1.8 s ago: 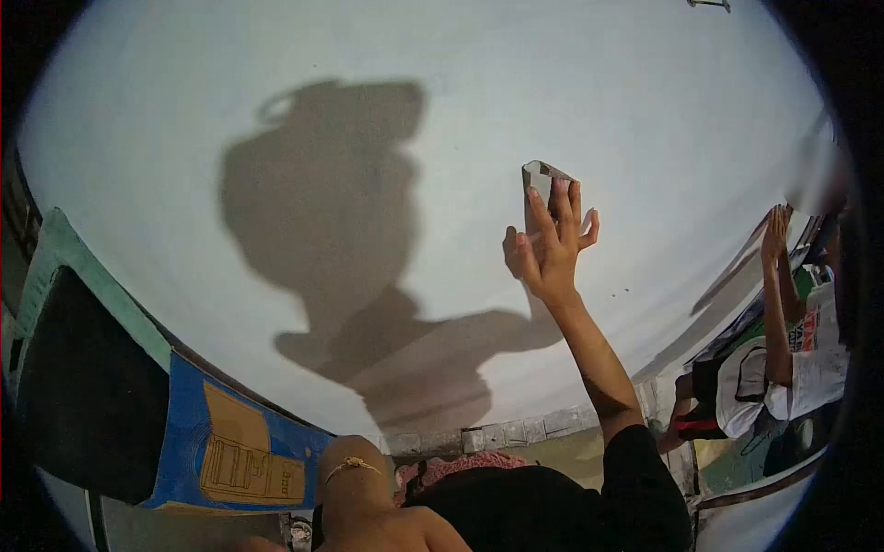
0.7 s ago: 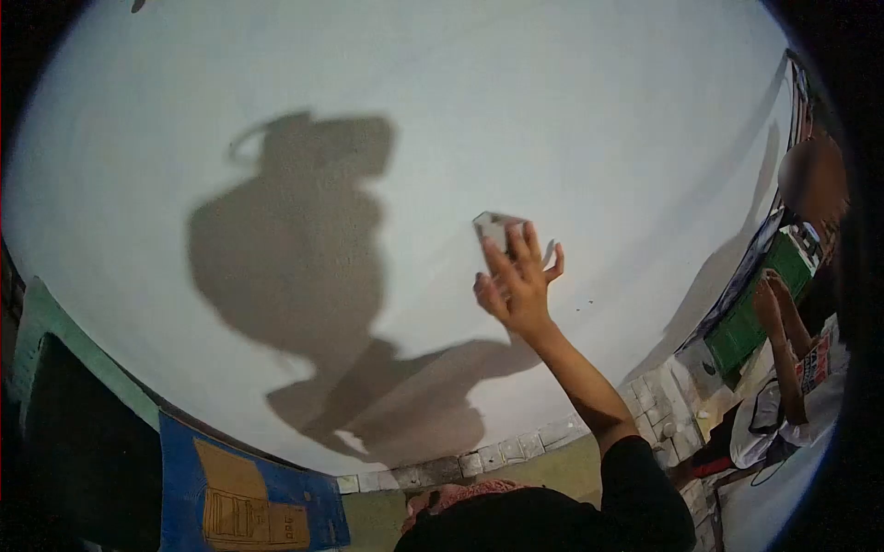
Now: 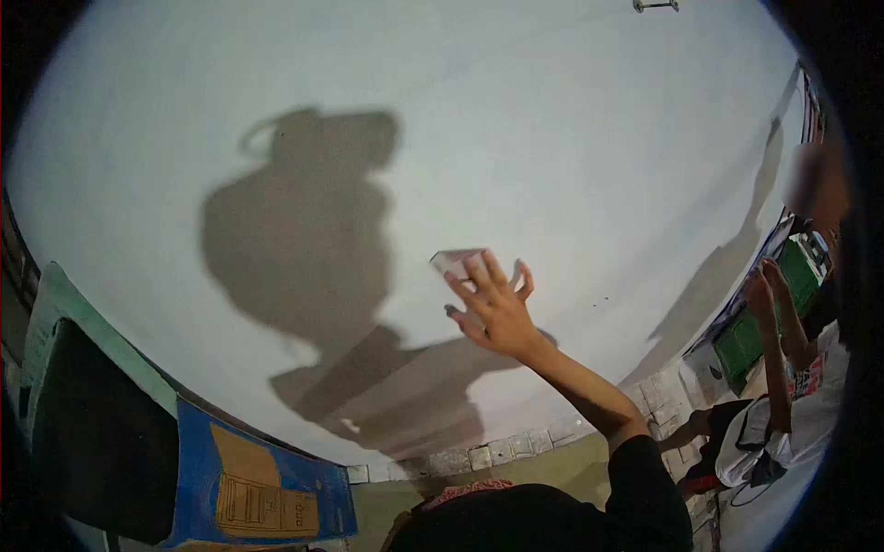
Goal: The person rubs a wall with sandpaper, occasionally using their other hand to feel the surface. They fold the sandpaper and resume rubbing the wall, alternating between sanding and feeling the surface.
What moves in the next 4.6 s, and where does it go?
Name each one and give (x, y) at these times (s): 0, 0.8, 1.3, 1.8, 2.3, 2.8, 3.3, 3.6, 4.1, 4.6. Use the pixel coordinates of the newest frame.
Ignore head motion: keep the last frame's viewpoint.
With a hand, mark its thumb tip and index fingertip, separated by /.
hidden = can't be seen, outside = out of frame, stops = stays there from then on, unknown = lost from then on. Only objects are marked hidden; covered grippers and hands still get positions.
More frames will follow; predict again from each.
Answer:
folded piece of sandpaper: (461, 268) (680, 202) (691, 269) (619, 343) (673, 291) (670, 152) hidden hidden hidden (745, 50)
left hand: (414, 507)/(410, 510) (415, 528)/(411, 530) (418, 534)/(412, 534) (418, 542)/(410, 541) (441, 524)/(407, 524) (517, 321)/(478, 188) (528, 332)/(414, 194) (538, 330)/(364, 172) (537, 299)/(377, 136) (530, 284)/(387, 137)
right hand: (462, 306)/(459, 268) (607, 263)/(645, 202) (595, 336)/(641, 278) (556, 392)/(611, 344) (587, 389)/(684, 283) (636, 390)/(646, 189) unknown

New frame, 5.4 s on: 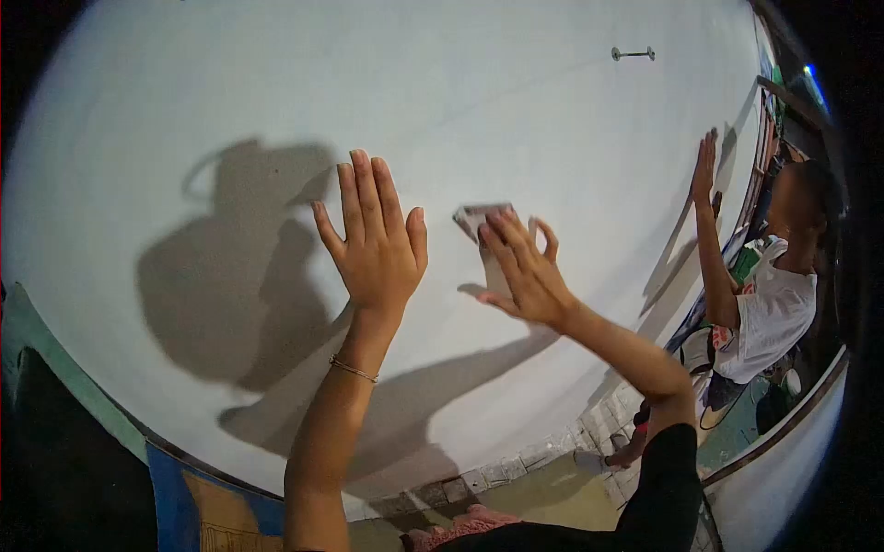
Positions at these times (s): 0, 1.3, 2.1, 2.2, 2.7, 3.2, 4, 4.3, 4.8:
folded piece of sandpaper: (483, 224) (433, 74) (461, 204) (505, 169) (530, 170) (458, 192) (294, 139) (271, 85) (305, 100)
right hand: (476, 295)/(485, 228) (440, 153)/(442, 78) (459, 258)/(464, 202) (473, 237)/(490, 183) (497, 226)/(518, 180) (456, 243)/(460, 192) (331, 186)/(307, 137) (296, 142)/(287, 87) (338, 155)/(313, 114)

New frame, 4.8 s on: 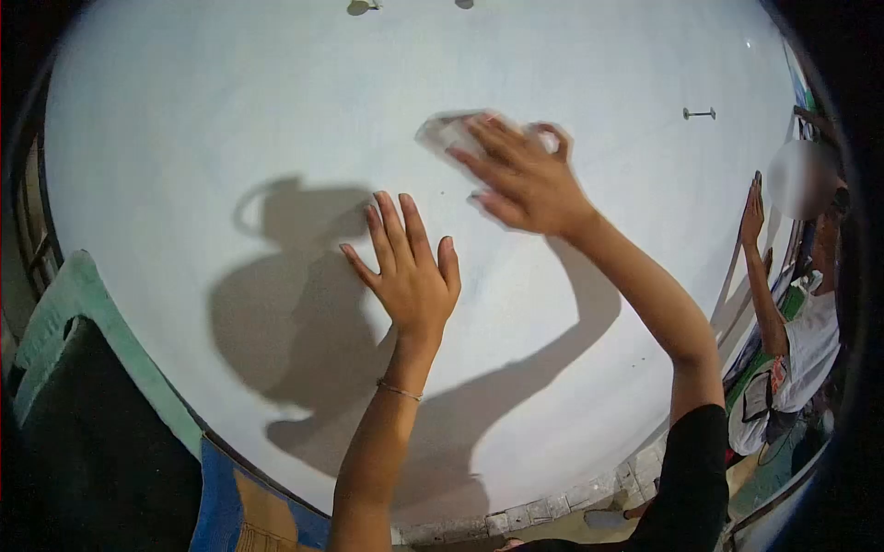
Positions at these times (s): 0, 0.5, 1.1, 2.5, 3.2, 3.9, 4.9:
folded piece of sandpaper: (456, 134) (617, 182) (563, 273) (662, 197) (674, 201) (640, 266) (632, 281)
left hand: (443, 240)/(402, 200) (443, 240)/(405, 198) (479, 310)/(453, 281) (523, 314)/(509, 286) (519, 325)/(509, 295) (553, 339)/(536, 319) (549, 334)/(531, 314)
right hand: (484, 193)/(464, 149) (593, 236)/(601, 195) (568, 305)/(565, 273) (631, 243)/(646, 206) (648, 247)/(663, 210) (633, 303)/(645, 263) (627, 313)/(631, 284)

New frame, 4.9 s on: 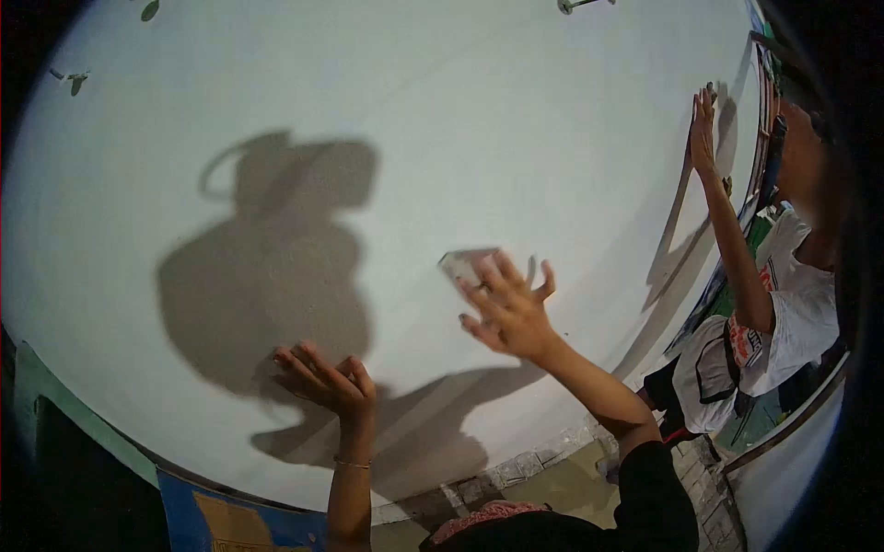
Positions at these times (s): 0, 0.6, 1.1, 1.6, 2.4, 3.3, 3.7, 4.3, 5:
folded piece of sandpaper: (471, 269) (562, 220) (500, 244) (444, 261) (449, 193) (434, 180) (379, 201) (314, 261) (302, 260)
left hand: (349, 357)/(301, 345) (384, 347)/(338, 334) (397, 323)/(349, 303) (385, 301)/(330, 273) unknown
right hand: (470, 315)/(465, 277) (516, 281)/(538, 233) (482, 306)/(489, 256) (455, 310)/(443, 264) (451, 266)/(446, 210) (433, 262)/(434, 194) (377, 289)/(373, 223) (337, 322)/(313, 279) (330, 315)/(302, 271)

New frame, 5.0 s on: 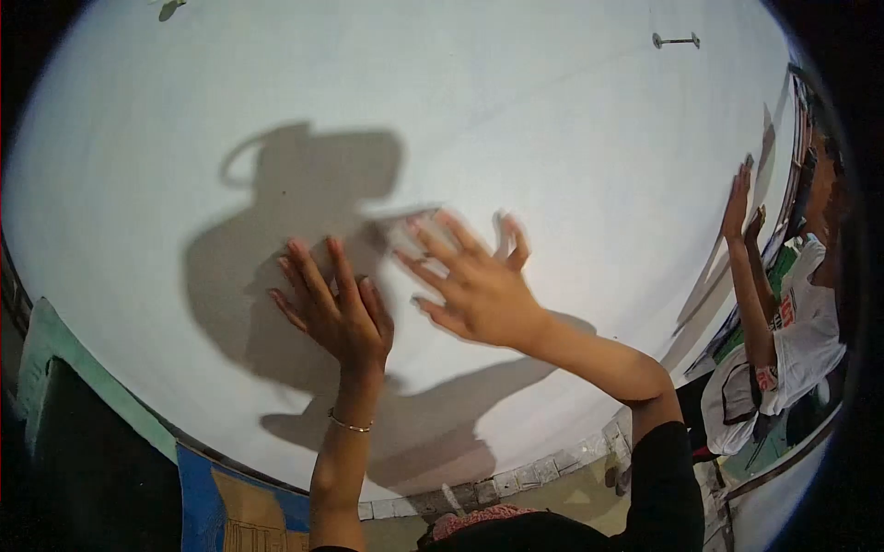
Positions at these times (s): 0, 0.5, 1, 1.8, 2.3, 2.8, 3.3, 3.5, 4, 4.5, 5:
folded piece of sandpaper: (406, 235) (516, 178) (506, 186) (509, 292) (543, 355) (536, 408) (529, 431) (524, 416) (535, 299) (498, 327) (526, 287)
right hand: (426, 295)/(407, 246) (509, 243)/(513, 190) (457, 270)/(466, 218) (500, 332)/(498, 309) (552, 371)/(549, 362) (547, 424)/(543, 396) (539, 436)/(536, 421) (532, 434)/(535, 412) (528, 326)/(521, 301) (508, 341)/(484, 334) (523, 311)/(510, 289)

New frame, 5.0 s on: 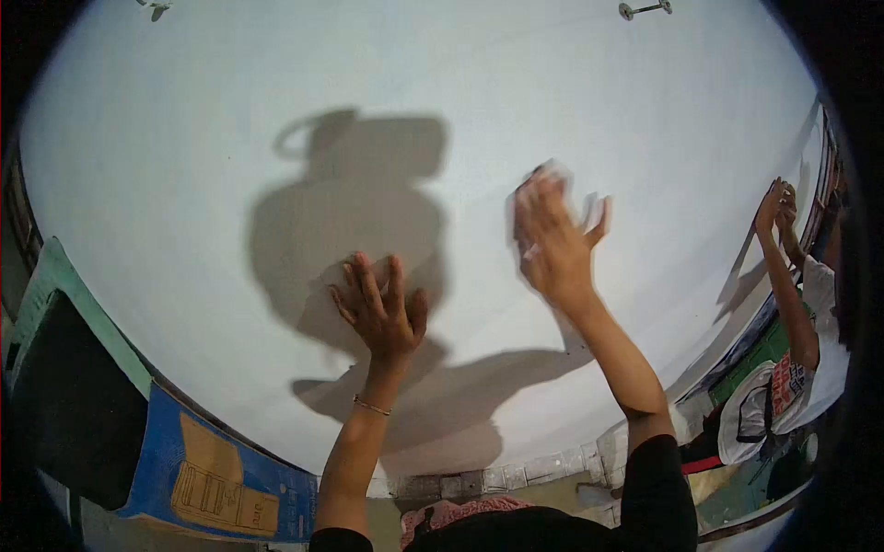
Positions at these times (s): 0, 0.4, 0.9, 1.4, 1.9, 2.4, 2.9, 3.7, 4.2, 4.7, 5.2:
folded piece of sandpaper: (540, 204) (512, 210) (553, 120) (467, 155) (395, 218) (356, 197) (364, 73) (214, 124) (190, 88) (183, 64) (191, 37)
left hand: (421, 294)/(392, 256) (417, 290)/(387, 252) (321, 238)/(269, 187) (145, 339)/(161, 267) (128, 312)/(158, 326) (211, 255)/(176, 215) unknown
right hand: (533, 239)/(519, 200) (514, 249)/(493, 209) (520, 181)/(504, 121) (443, 217)/(422, 151) (408, 256)/(368, 215) (364, 240)/(329, 195) (355, 155)/(313, 96) (231, 175)/(192, 134) (201, 130)/(175, 90) (195, 112)/(167, 65) (196, 106)/(164, 49)

